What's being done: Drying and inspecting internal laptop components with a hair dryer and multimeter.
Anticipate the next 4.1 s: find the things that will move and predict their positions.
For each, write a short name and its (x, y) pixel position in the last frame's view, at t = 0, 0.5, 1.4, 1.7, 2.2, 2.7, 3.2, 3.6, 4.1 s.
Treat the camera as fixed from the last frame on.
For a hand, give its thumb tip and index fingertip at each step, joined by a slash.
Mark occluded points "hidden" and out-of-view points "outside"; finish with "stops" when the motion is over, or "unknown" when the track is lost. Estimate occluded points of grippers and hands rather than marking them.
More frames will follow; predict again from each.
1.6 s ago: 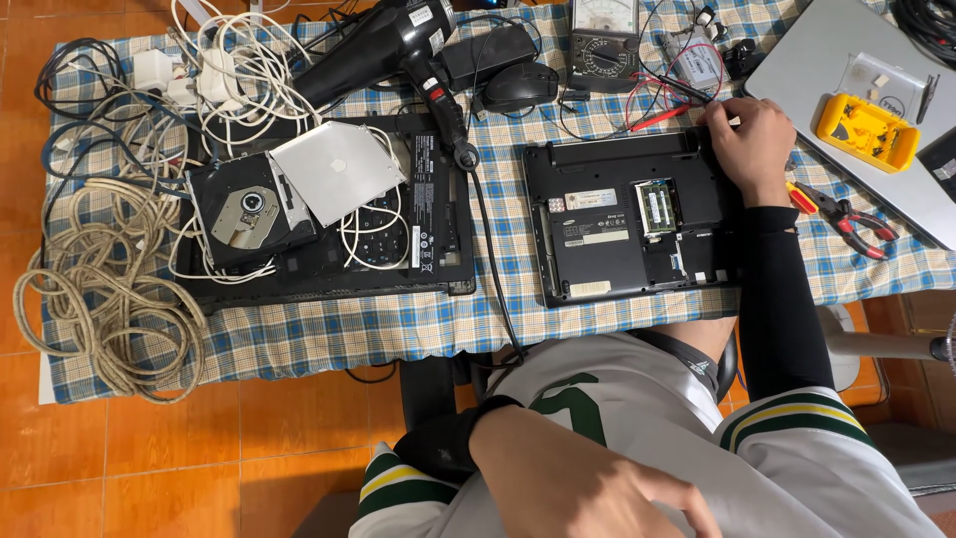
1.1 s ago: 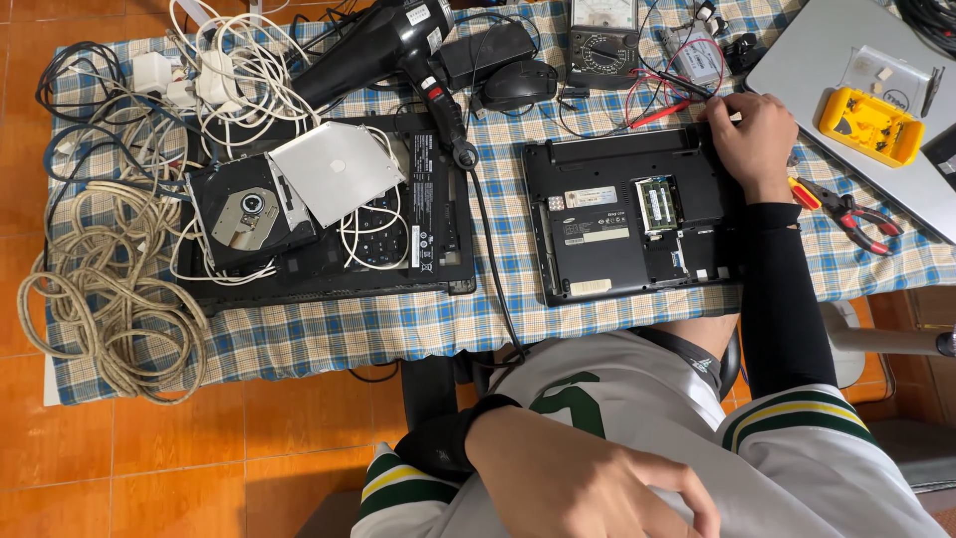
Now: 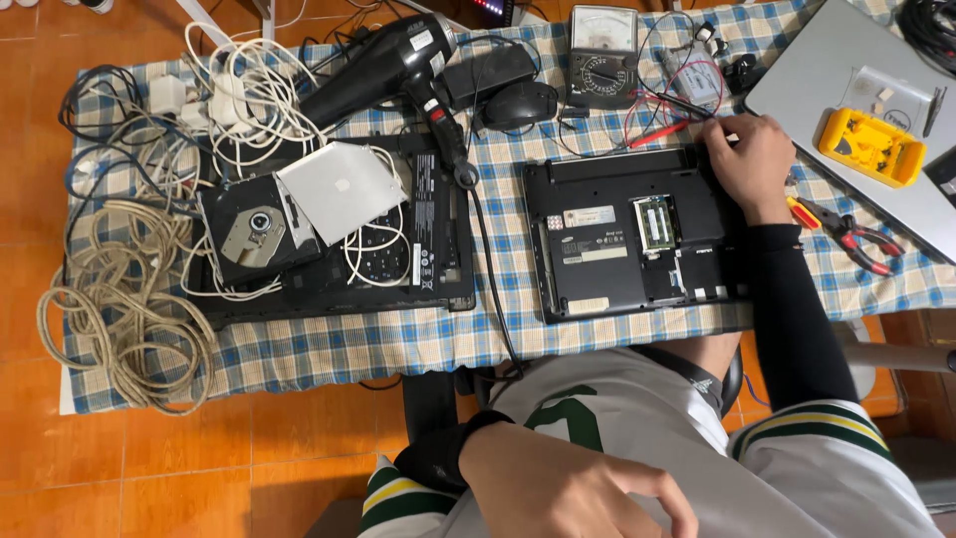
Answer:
left hand: outside (634, 404)/(630, 386) (612, 191)/(600, 175) (608, 196)/(595, 184) (602, 190)/(585, 186) (601, 198)/(582, 196) (594, 186)/(573, 186) (537, 148)/(526, 149) (520, 159)/(512, 162)
right hand: (715, 125)/(715, 134) (683, 138)/(691, 143) (650, 131)/(650, 133) (647, 134)/(647, 136) (646, 133)/(647, 135) (647, 138)/(650, 139) (651, 139)/(649, 139) (643, 137)/(641, 139) (652, 125)/(652, 130)

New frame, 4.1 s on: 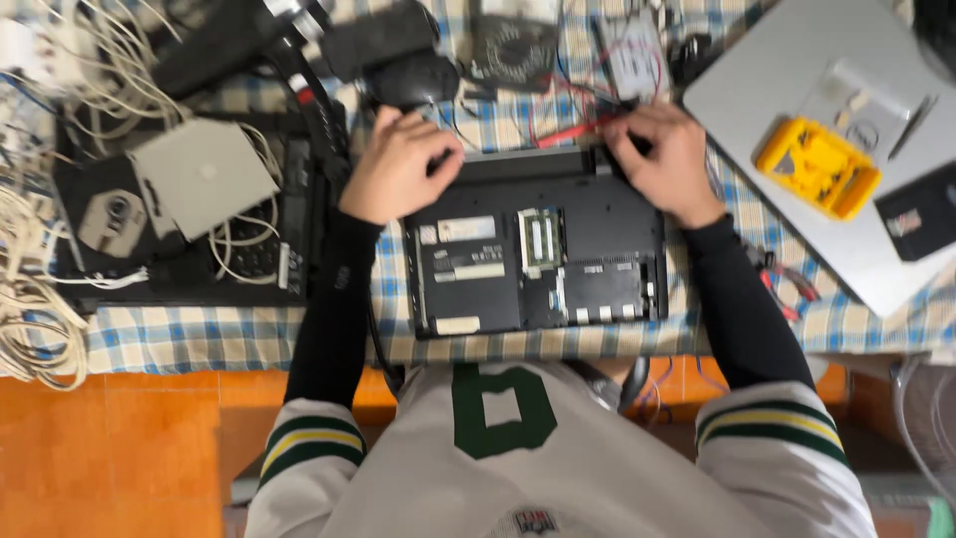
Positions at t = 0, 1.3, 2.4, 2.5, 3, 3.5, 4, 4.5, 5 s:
left hand: (459, 155)/(451, 157) (473, 143)/(460, 156) (476, 148)/(465, 160) (476, 148)/(464, 161) (477, 149)/(467, 158) (478, 149)/(466, 158) (467, 143)/(451, 151) (441, 195)/(432, 179) (424, 194)/(421, 184)

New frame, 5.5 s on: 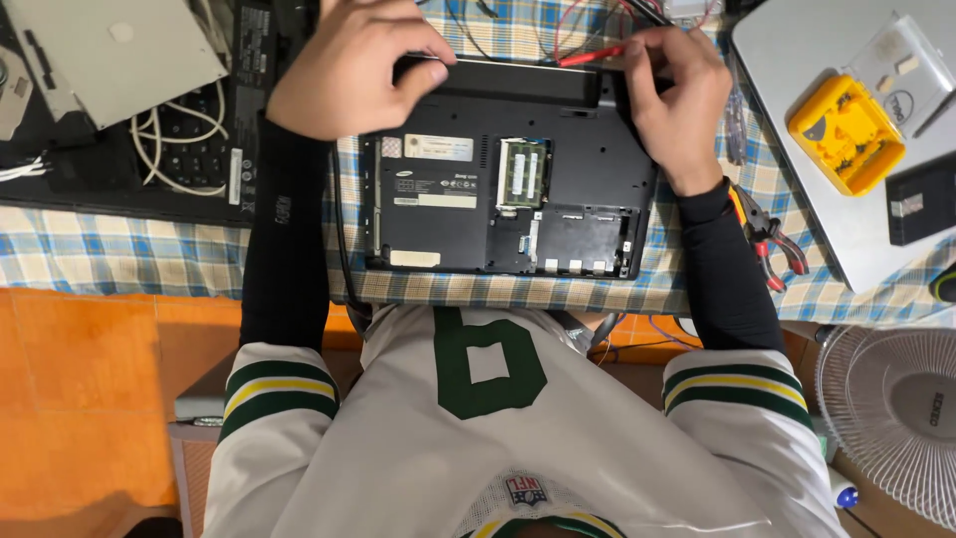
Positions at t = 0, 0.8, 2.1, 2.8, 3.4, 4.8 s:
screwdriver with yellow and red handle: (735, 202) (735, 202) (735, 202) (735, 202) (727, 195) (806, 260)
left hand: (431, 71)/(433, 65) (507, 121)/(487, 97) (432, 39)/(432, 34) (446, 48)/(465, 29) (436, 64)/(452, 35) (495, 196)/(487, 151)
right hand: (640, 48)/(637, 48) (635, 94)/(637, 66) (723, 55)/(710, 42) (820, 220)/(836, 215) (772, 232)/(796, 226) (882, 289)/(858, 280)

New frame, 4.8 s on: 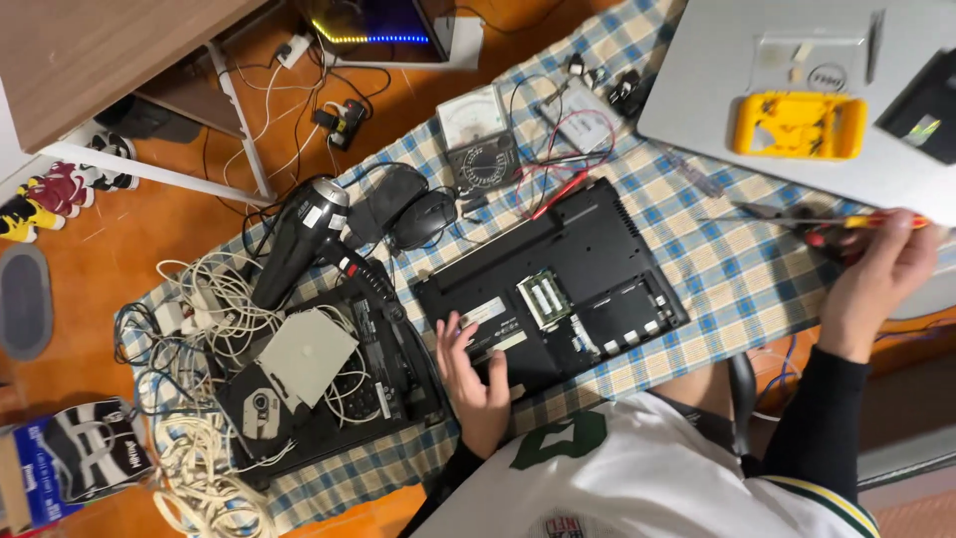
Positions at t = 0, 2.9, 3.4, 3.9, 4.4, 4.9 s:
screwdriver with yellow and red handle: (851, 221) hidden hidden (879, 92) (880, 75) (887, 55)
left hand: (497, 351)/(476, 328) (540, 417)/(527, 409) (529, 350)/(519, 346) (530, 353)/(529, 347) stops

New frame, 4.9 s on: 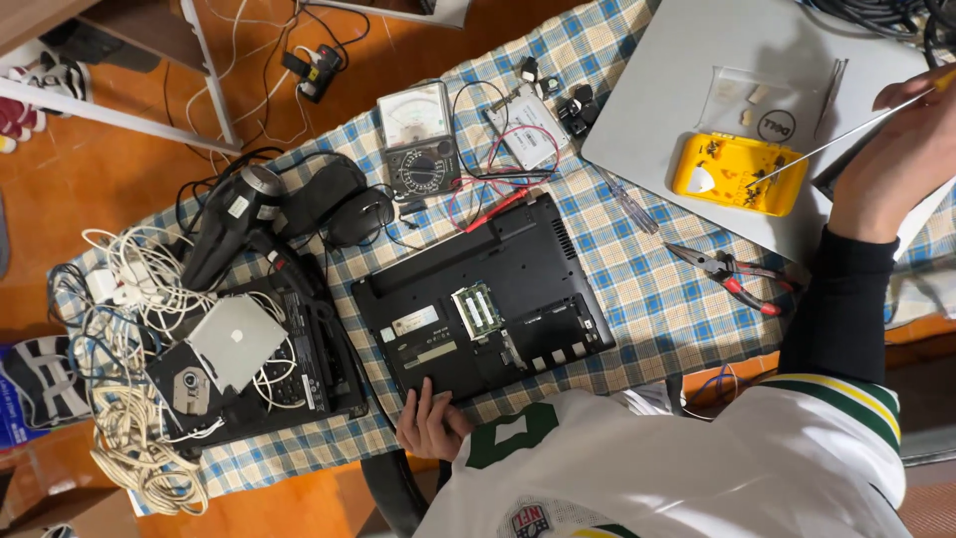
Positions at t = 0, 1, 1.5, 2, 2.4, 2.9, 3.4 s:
screwdriver with yellow and red handle: (874, 121) hidden hidden (880, 157) (878, 144) (874, 149) (864, 143)
left hand: (438, 400)/(445, 393) (469, 409)/(461, 395) (468, 388)/(461, 382) (461, 417)/(462, 404) (456, 411)/(463, 404) stops

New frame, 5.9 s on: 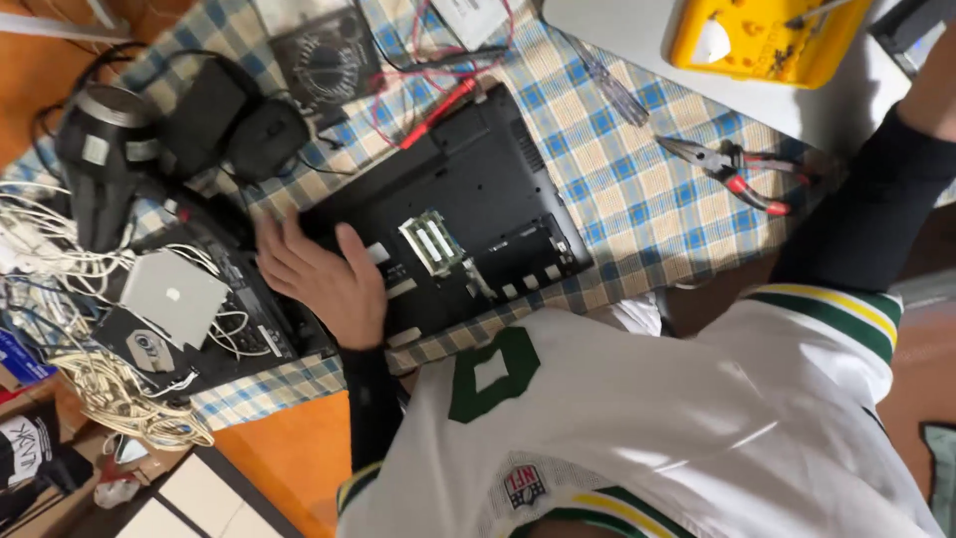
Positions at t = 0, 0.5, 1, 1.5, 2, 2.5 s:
screwdriver with yellow and red handle: hidden hidden outside (621, 221) (591, 237) hidden
left hand: (345, 224)/(295, 209) (341, 216)/(283, 198) (279, 247)/(244, 221) (238, 192)/(209, 180) (234, 197)/(213, 185) (221, 196)/(182, 190)

